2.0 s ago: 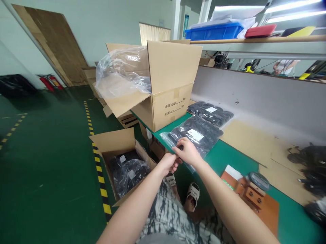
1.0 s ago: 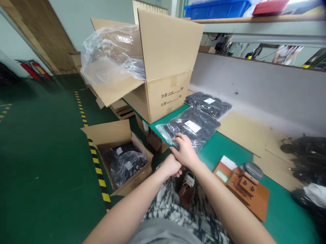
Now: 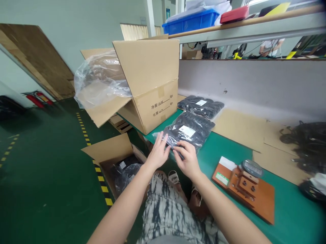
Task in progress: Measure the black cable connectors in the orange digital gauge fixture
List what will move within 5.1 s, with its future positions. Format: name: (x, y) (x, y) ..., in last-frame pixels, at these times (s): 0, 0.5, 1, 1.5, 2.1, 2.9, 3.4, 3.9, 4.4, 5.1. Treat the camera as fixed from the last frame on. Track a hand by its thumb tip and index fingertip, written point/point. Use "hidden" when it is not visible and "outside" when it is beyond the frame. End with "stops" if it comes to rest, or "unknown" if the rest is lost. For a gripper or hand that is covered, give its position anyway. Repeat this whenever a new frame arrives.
small coiled black cable bundle: hidden hidden hidden hidden (160, 143) (256, 133) (255, 133) (254, 138) stops
left hand: (170, 146)/(168, 135) (168, 147)/(164, 133) (169, 142)/(164, 130) unknown
right hand: (175, 152)/(173, 149) (173, 154)/(175, 144) (174, 153)/(176, 142) (175, 153)/(174, 142) (175, 153)/(173, 143) (170, 152)/(171, 143) unknown

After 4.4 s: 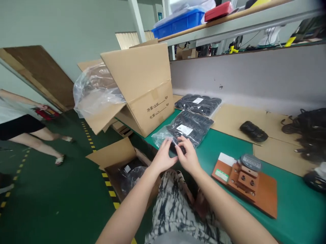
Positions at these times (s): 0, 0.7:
left hand: (178, 155)/(172, 139) (185, 159)/(174, 137)
right hand: (177, 147)/(177, 149) (183, 162)/(186, 153)

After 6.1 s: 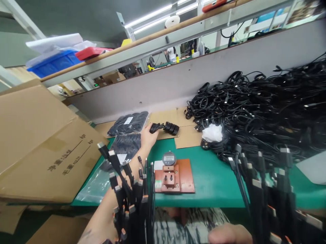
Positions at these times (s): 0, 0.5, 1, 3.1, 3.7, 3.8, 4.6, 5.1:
left hand: (158, 129)/(154, 123) (162, 134)/(153, 123) outside (150, 227)/(157, 241) (149, 221)/(157, 232) (143, 225)/(151, 235) outside (144, 237)/outside

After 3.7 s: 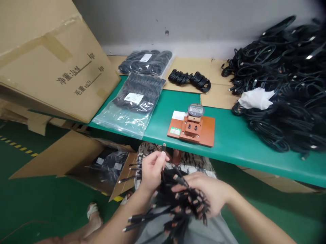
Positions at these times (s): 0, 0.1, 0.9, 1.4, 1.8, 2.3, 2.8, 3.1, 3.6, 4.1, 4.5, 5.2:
bunch of black cables with connectors: (171, 195) (176, 192) (167, 181) (174, 192) (184, 193) (200, 180) (197, 182) (197, 181) (196, 181) (195, 180) stops
left hand: (163, 154)/(167, 162) (157, 155)/(162, 163) (114, 195)/(118, 197) (159, 162)/(161, 170) (183, 148)/(180, 163) (190, 140)/(191, 154) (190, 140)/(189, 156) (190, 140)/(188, 155) (191, 137)/(190, 153) stops

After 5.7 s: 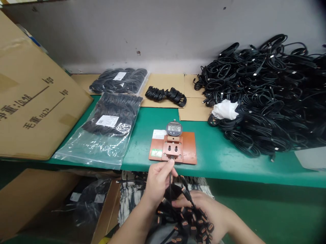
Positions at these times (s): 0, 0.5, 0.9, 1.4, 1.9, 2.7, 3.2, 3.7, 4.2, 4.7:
bunch of black cables with connectors: (182, 216) (182, 216) (183, 216) (183, 216) (183, 217) (182, 218) (178, 215) (175, 215) (169, 211) (163, 212)
left hand: (173, 159)/(175, 178) (174, 159)/(175, 177) (174, 159)/(175, 178) (174, 159)/(175, 178) (163, 158)/(175, 177) (175, 179)/(178, 170) (178, 177)/(184, 181) (175, 173)/(181, 192) (176, 171)/(172, 187) (175, 166)/(169, 181)
right hand: outside/(172, 209) outside/(172, 212) outside/(173, 211) outside/(173, 211) outside/(172, 212) outside/(170, 211) (186, 235)/(178, 218) (187, 238)/(179, 217) (186, 231)/(176, 213) (180, 233)/(170, 212)

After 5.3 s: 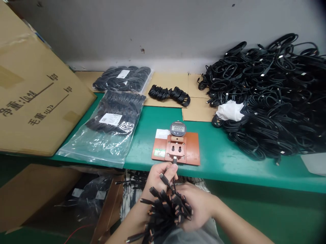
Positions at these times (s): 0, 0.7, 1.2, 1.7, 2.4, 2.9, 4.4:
bunch of black cables with connectors: (166, 209) (167, 206) (167, 204) (165, 204) (166, 202) stops
right hand: (180, 230)/(173, 211) (179, 230)/(173, 213) (179, 228)/(171, 212) (178, 228)/(171, 210) (177, 227)/(173, 210) (176, 228)/(171, 210) (173, 229)/(168, 212)

